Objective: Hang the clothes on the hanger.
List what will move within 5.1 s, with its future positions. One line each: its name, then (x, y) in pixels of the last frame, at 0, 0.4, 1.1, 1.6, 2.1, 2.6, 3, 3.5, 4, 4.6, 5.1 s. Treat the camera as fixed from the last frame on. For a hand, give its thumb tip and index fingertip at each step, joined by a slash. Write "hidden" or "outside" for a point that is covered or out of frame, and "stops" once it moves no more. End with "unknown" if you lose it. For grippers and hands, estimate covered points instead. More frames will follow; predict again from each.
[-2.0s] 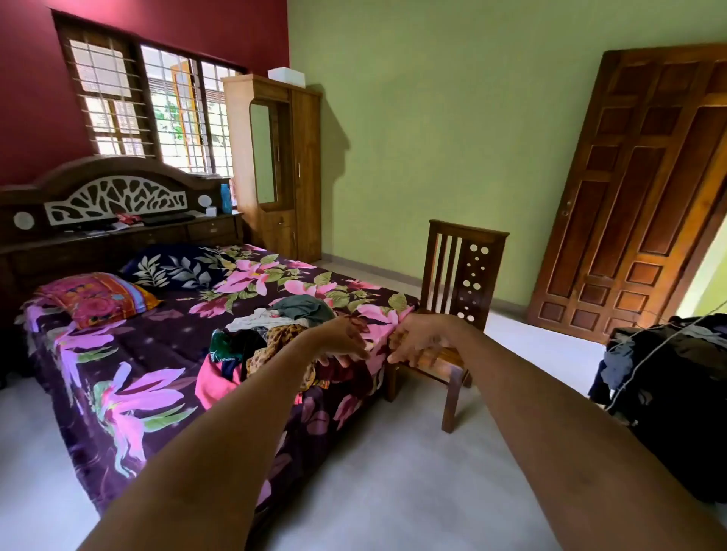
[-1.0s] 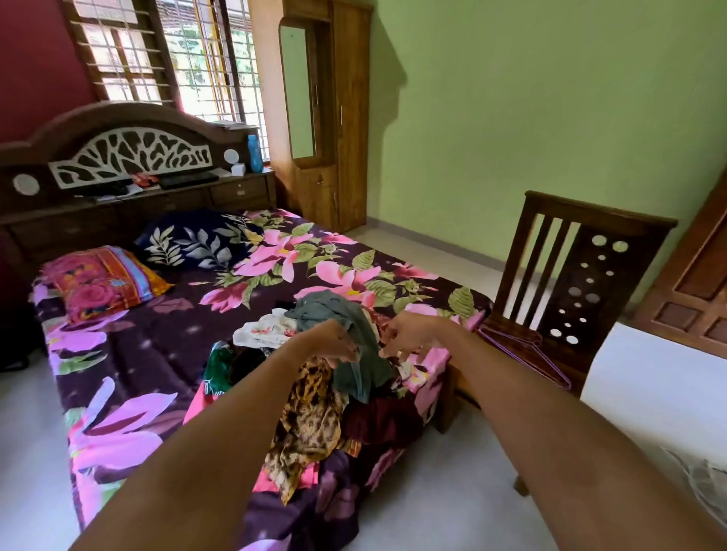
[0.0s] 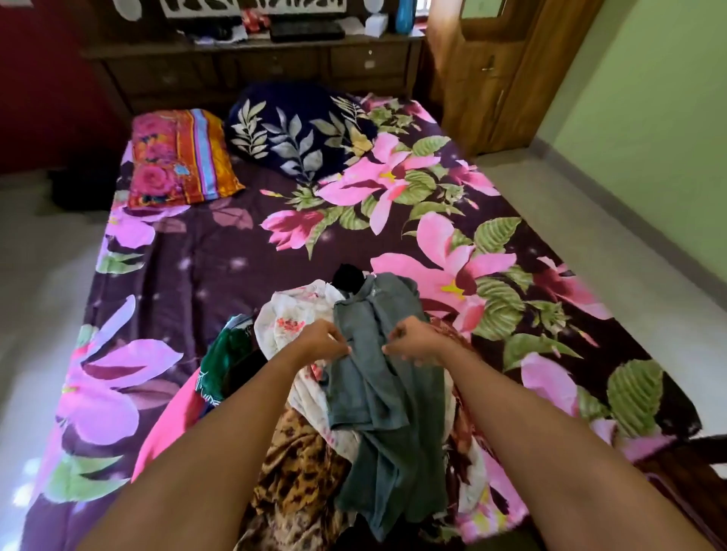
dark green T-shirt: (386, 386) (386, 386) (399, 375) (476, 406) (638, 437) (681, 495) (677, 505) (646, 517) (666, 542) (658, 530) (670, 532)
left hand: (346, 349)/(343, 348) (353, 334)/(343, 341) (425, 299)/(422, 300) (490, 313)/(471, 270) (570, 358)/(559, 332) (655, 311)/(674, 320) (708, 321)/(688, 325) outside outside/(726, 468) (715, 469)/(692, 459) (720, 469)/(697, 459)
right hand: (383, 348)/(391, 347) (376, 333)/(382, 329) (401, 274)/(407, 284) (546, 247)/(543, 262) outside outside outside outside outside outside outside

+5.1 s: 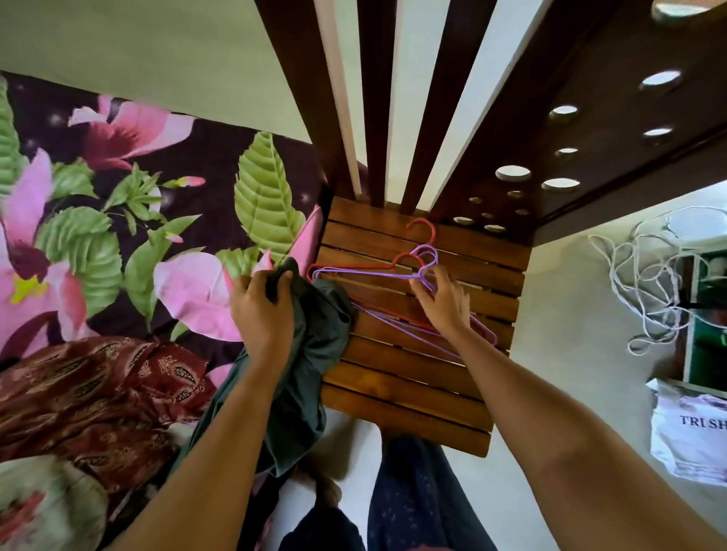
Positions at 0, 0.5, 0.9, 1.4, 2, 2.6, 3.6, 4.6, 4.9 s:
dark green T-shirt: (298, 375) (241, 442) (171, 516) (143, 534) (148, 538) (171, 512) (157, 517) outside outside
purple hanger: (411, 304) (386, 331) (280, 393) (243, 452) (287, 440) (278, 440) (275, 433) (244, 454) (296, 459)
left hand: (282, 274)/(271, 276) (196, 334)/(185, 329) (1, 370)/(12, 359) outside/(14, 407) (87, 393)/(59, 399) (78, 374)/(73, 364) (61, 373)/(89, 360) (46, 419)/(101, 389) (3, 414)/(63, 382)
right hand: (414, 280)/(419, 279) (376, 306)/(377, 300) (270, 365)/(272, 342) (205, 412)/(214, 387) (254, 410)/(270, 381) (249, 408)/(260, 385) (249, 391)/(262, 381) (174, 455)/(227, 398) (239, 442)/(292, 386)

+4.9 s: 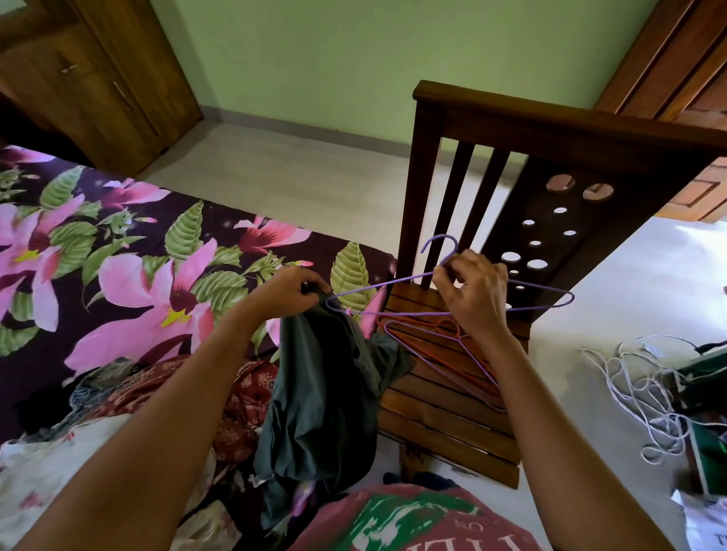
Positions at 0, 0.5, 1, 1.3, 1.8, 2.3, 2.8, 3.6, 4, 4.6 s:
dark green T-shirt: (320, 400) (322, 401) (319, 391) (320, 398) (335, 354) (317, 353) (309, 359) (310, 328) (327, 255) (326, 259)
purple hanger: (445, 292) (419, 305) (406, 308) (406, 299) (363, 252) (343, 249) (315, 267) (298, 197) (313, 72) (324, 98)
left hand: (311, 292)/(327, 289) (338, 292)/(350, 289) (298, 293)/(304, 285) (323, 306)/(327, 298) (342, 234)/(346, 226) (323, 234)/(326, 229) (300, 249)/(310, 237) (283, 179)/(289, 173) (213, 111)/(221, 101) (275, 84)/(276, 94)
right hand: (440, 264)/(442, 273) (408, 281)/(411, 289) (413, 286)/(409, 298) (395, 268)/(397, 283) (399, 245)/(412, 246) (376, 296)/(380, 275) (414, 302)/(413, 294) (386, 191)/(383, 173) (425, 49)/(427, 61) (346, 67)/(351, 69)

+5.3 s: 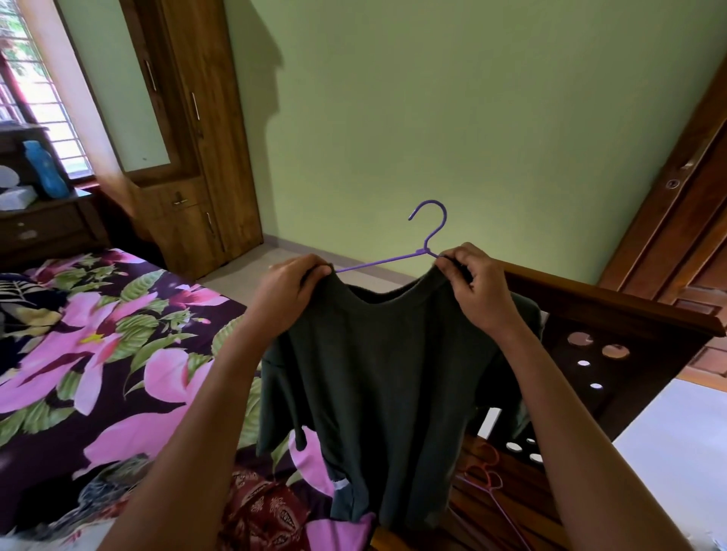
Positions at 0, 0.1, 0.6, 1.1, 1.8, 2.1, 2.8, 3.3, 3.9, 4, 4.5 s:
dark green T-shirt: (386, 392) (392, 400) (376, 398) (393, 414) (342, 447) (328, 446) (300, 450) stops
white floral shirt: (80, 540) (80, 540) (80, 540) (80, 540) (80, 540) (80, 540) (80, 540) (80, 540) (80, 540) (80, 540) outside
purple hanger: (420, 278) (405, 281) (373, 261) (409, 256) (330, 341) (297, 375) (278, 393) stops
left hand: (332, 268)/(332, 273) (356, 269)/(353, 274) (333, 250)/(331, 254) (323, 279)/(322, 279) (282, 360)/(283, 354) (263, 388)/(264, 385) (244, 402)/(235, 399) (127, 495)/(124, 489) outside outside outside
right hand: (436, 259)/(434, 261) (425, 262)/(423, 262) (448, 253)/(446, 242) (489, 239)/(488, 232) (352, 314)/(352, 316) (317, 351)/(317, 351) (255, 399)/(250, 391) (160, 466)/(163, 456) outside outside outside

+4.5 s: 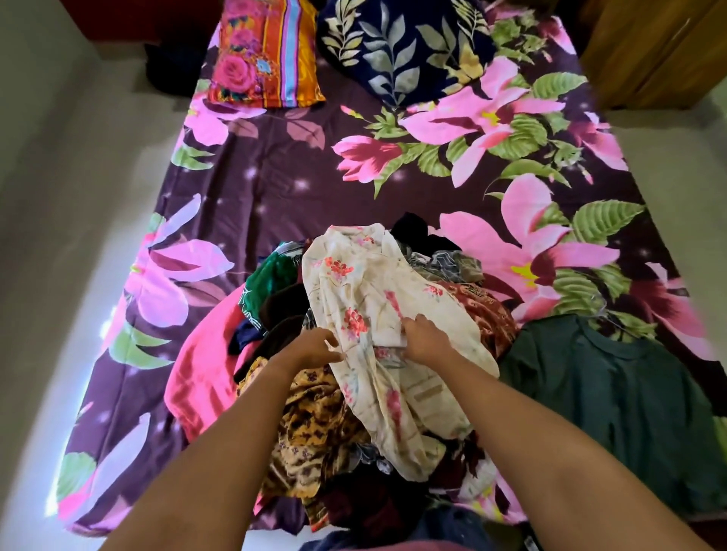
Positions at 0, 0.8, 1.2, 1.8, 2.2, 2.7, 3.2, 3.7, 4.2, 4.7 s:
white floral shirt: (384, 341) (389, 349) (390, 381) (388, 406) (411, 405) (541, 439) outside outside outside outside
left hand: (343, 353)/(336, 342) (357, 319)/(366, 322) (370, 342)/(372, 343) (374, 325)/(371, 344) (360, 310)/(353, 311) (632, 366)/(621, 361) outside outside outside outside
right hand: (404, 349)/(405, 329) (394, 280)/(392, 301) (382, 357)/(377, 346) (383, 349)/(386, 311) (454, 306)/(476, 334) outside outside outside outside outside

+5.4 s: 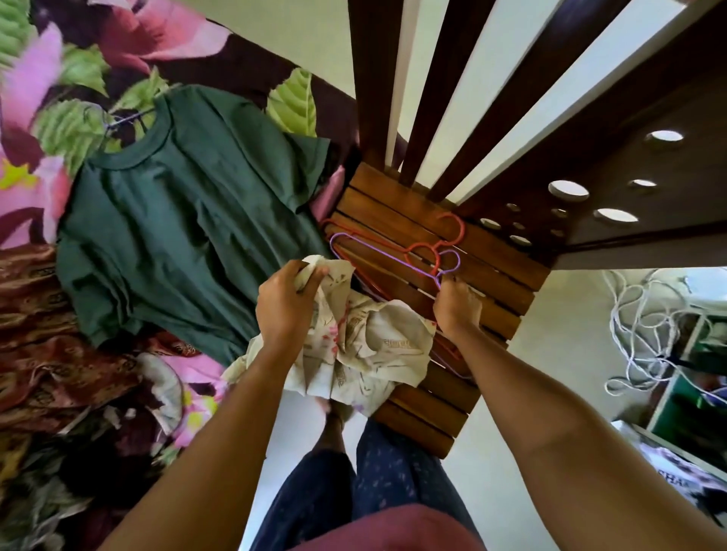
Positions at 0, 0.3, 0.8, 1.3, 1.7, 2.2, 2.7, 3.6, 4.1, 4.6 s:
white floral shirt: (352, 341) (352, 348) (298, 401) (239, 517) (190, 531) outside outside outside outside outside
purple hanger: (418, 286) (413, 306) hidden hidden hidden hidden hidden hidden hidden hidden
left hand: (318, 264)/(306, 267) (304, 271)/(292, 272) (191, 329)/(195, 322) (121, 436)/(139, 422) outside/(26, 399) outside/(54, 456) outside unknown
right hand: (440, 290)/(443, 277) (416, 281)/(424, 276) (389, 307)/(385, 303) (268, 523)/(286, 497) outside/(252, 550) outside/(218, 528) outside (46, 434)/(51, 422) (346, 332)/(292, 337) unknown

